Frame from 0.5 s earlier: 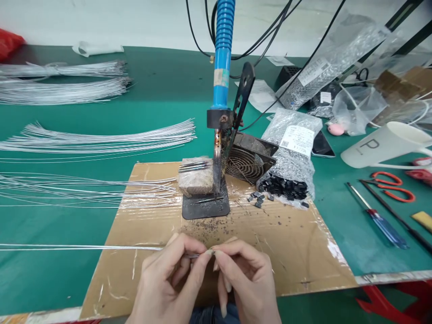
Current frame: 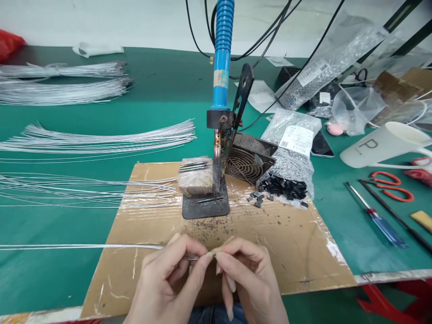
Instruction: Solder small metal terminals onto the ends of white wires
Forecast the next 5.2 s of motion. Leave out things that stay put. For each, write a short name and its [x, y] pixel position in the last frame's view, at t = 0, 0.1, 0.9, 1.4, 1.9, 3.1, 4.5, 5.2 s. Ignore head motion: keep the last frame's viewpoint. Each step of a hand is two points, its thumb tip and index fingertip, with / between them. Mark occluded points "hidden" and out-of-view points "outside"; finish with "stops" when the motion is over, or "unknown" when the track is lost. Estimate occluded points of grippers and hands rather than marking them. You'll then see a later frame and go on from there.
pair of white wires: [95, 246] [94, 246] [92, 250] [92, 255] [89, 262] [94, 259] [74, 249] [64, 189]
left hand: [210, 254]/[207, 270] [210, 254]/[206, 270] [211, 255]/[206, 270] [208, 255]/[206, 265] [209, 250]/[206, 259] [207, 258]/[206, 268] [191, 254]/[191, 262] [157, 186]/[163, 183]
right hand: [221, 253]/[216, 267] [221, 254]/[216, 267] [221, 252]/[214, 262] [221, 251]/[213, 261] [222, 250]/[213, 248] [220, 253]/[218, 268] [259, 239]/[241, 239] [274, 238]/[263, 242]

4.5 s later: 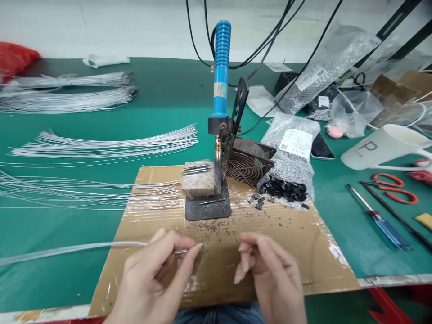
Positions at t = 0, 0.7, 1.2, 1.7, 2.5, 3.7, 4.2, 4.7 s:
pair of white wires: [88, 246] [78, 191] hidden hidden hidden hidden hidden hidden
pair of white wires: hidden hidden hidden [93, 158] [59, 232] [96, 243] [102, 248] [106, 241]
left hand: [195, 254]/[194, 261] [162, 189]/[167, 186] [176, 157]/[176, 149] [158, 138]/[155, 137] [142, 270]/[136, 284] unknown
right hand: [259, 239]/[243, 239] [275, 238]/[264, 242] unknown

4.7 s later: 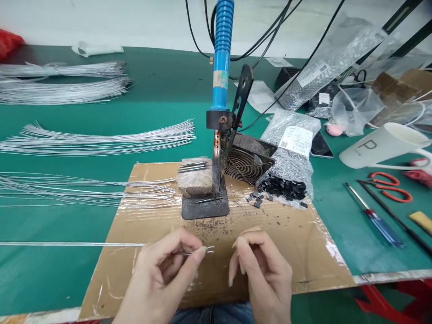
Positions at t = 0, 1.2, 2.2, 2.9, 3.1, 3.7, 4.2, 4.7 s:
pair of white wires: [95, 244] [86, 251] [83, 254] [82, 264] [82, 264] [84, 270] [85, 268] [85, 257]
left hand: [205, 247]/[201, 265] [205, 254]/[201, 268] [209, 255]/[204, 269] [206, 252]/[203, 266] [207, 250]/[204, 264] [209, 251]/[204, 262] [205, 256]/[202, 265] [207, 260]/[205, 270]
right hand: [241, 240]/[234, 258] [216, 254]/[210, 261] [220, 250]/[212, 261] [219, 250]/[211, 259] [221, 248]/[210, 257] [216, 250]/[210, 255] [218, 252]/[213, 261] [219, 255]/[217, 269]

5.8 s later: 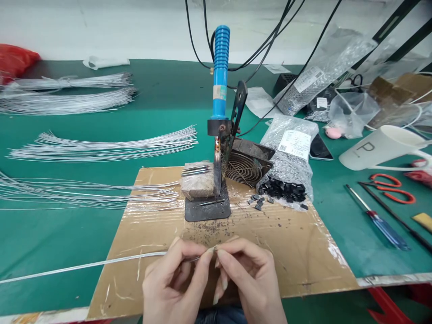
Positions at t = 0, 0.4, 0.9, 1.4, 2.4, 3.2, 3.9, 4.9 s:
pair of white wires: [95, 264] [95, 263] [97, 262] [97, 263] [79, 191] hidden hidden hidden
pair of white wires: hidden hidden hidden hidden hidden hidden [76, 161] [76, 227]
left hand: [210, 253]/[205, 263] [208, 256]/[205, 263] [210, 256]/[208, 267] [211, 254]/[206, 267] [163, 207]/[164, 212] [175, 158]/[176, 150] [138, 127]/[137, 132] [159, 272]/[150, 292]
right hand: [220, 251]/[217, 259] [221, 250]/[218, 263] [223, 252]/[219, 264] [222, 251]/[216, 262] [261, 238]/[254, 239] [258, 239]/[253, 242] [258, 239]/[252, 243] [209, 270]/[212, 287]

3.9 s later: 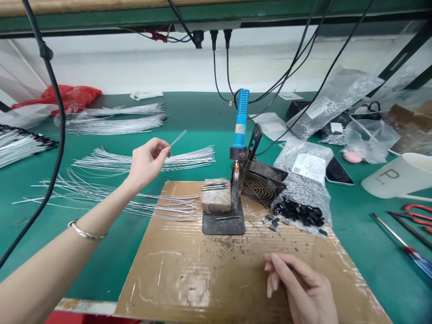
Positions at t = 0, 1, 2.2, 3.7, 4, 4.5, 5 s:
pair of white wires: [128, 171] [131, 221] [146, 248] [149, 246] [148, 246] [148, 248] [146, 250]
left hand: [173, 147]/[170, 150] [185, 271]/[175, 290] [230, 270]/[230, 283] [233, 264]/[226, 283] [231, 265]/[226, 282] stops
right hand: [274, 256]/[268, 261] [228, 277]/[230, 295] [250, 267]/[247, 286] [240, 265]/[234, 276] [240, 264]/[234, 277] [242, 264]/[235, 273] [244, 260]/[236, 269]

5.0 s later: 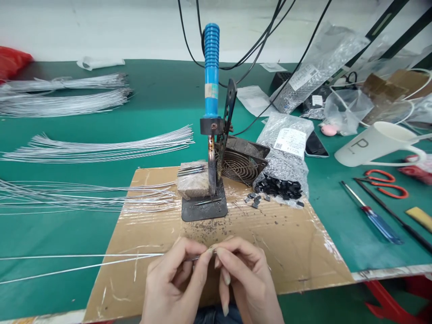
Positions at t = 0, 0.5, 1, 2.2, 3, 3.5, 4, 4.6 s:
pair of white wires: [98, 260] [95, 266] [98, 265] [97, 264] [72, 200] hidden hidden hidden
pair of white wires: hidden hidden hidden hidden hidden hidden [90, 155] [74, 158]
left hand: [209, 254]/[208, 267] [208, 250]/[206, 264] [209, 253]/[207, 264] [206, 253]/[205, 260] [162, 196]/[164, 199] [167, 158]/[167, 151] [154, 143]/[151, 139] [137, 137]/[136, 143]
right hand: [221, 249]/[214, 258] [219, 250]/[212, 254] [218, 252]/[212, 259] [219, 250]/[212, 256] [264, 235]/[254, 241] [261, 236]/[252, 240] [262, 236]/[253, 241] [257, 241]/[248, 247]

